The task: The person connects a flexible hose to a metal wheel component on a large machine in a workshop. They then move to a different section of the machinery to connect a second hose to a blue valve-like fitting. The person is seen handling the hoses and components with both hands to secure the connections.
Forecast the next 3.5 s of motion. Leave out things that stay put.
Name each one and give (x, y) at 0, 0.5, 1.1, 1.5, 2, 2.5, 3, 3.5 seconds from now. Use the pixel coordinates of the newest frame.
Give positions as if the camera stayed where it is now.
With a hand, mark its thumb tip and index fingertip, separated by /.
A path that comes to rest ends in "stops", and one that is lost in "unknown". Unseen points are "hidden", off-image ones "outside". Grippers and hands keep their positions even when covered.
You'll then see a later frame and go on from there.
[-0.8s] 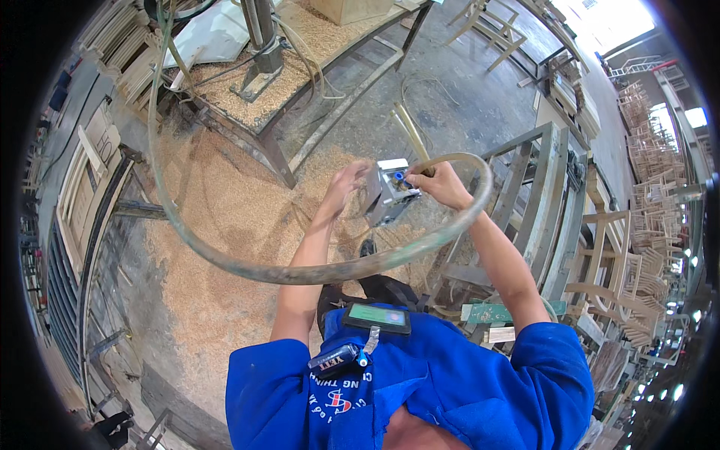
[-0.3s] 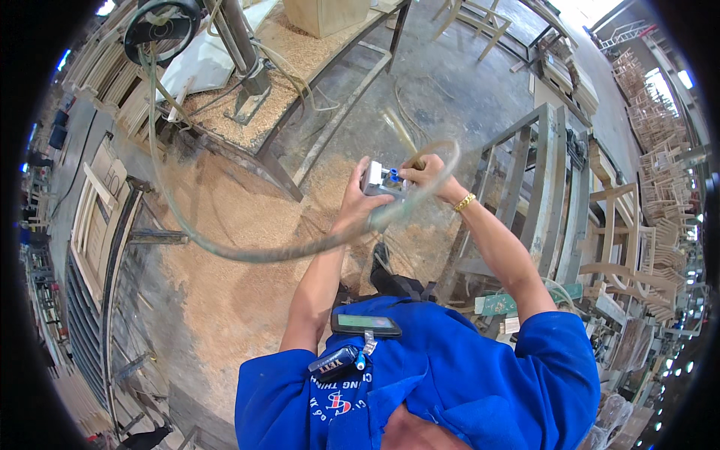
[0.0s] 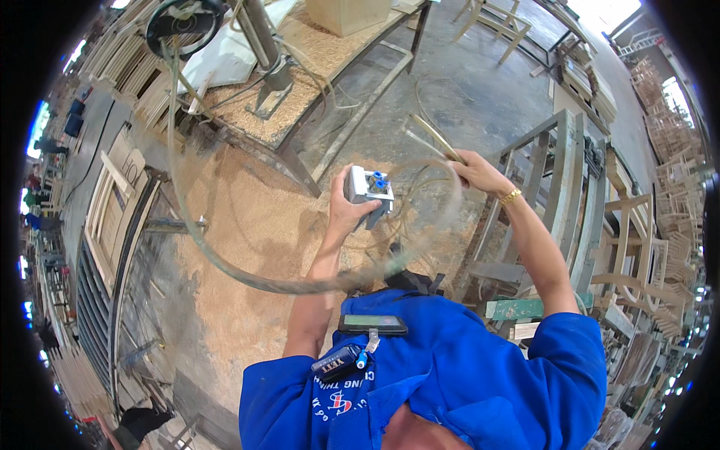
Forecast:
metal valve block with blue fittings: (369, 191) (358, 202) (364, 212) (353, 220) (353, 219) (379, 190) (359, 172) (249, 193)
long greenish translucent hose: (242, 277) (252, 311) (245, 309) (241, 322) (239, 327) (270, 217) (241, 96) (195, 76)
yellowish translucent hose pair: (432, 138) (404, 178) (399, 180) (394, 200) (390, 213) (405, 185) (471, 160) hidden
left hand: (381, 202)/(354, 165) (368, 222)/(349, 175) (372, 230)/(358, 183) (362, 240)/(348, 192) (367, 242)/(347, 191) (299, 172)/(293, 162) (210, 48)/(214, 52) (222, 95)/(234, 97)
right hand: (444, 165)/(436, 161) (429, 185)/(436, 187) (420, 180)/(415, 168) (416, 204)/(399, 187) (410, 215)/(398, 208) (417, 184)/(416, 184) (416, 151)/(419, 147) (193, 66)/(206, 72)

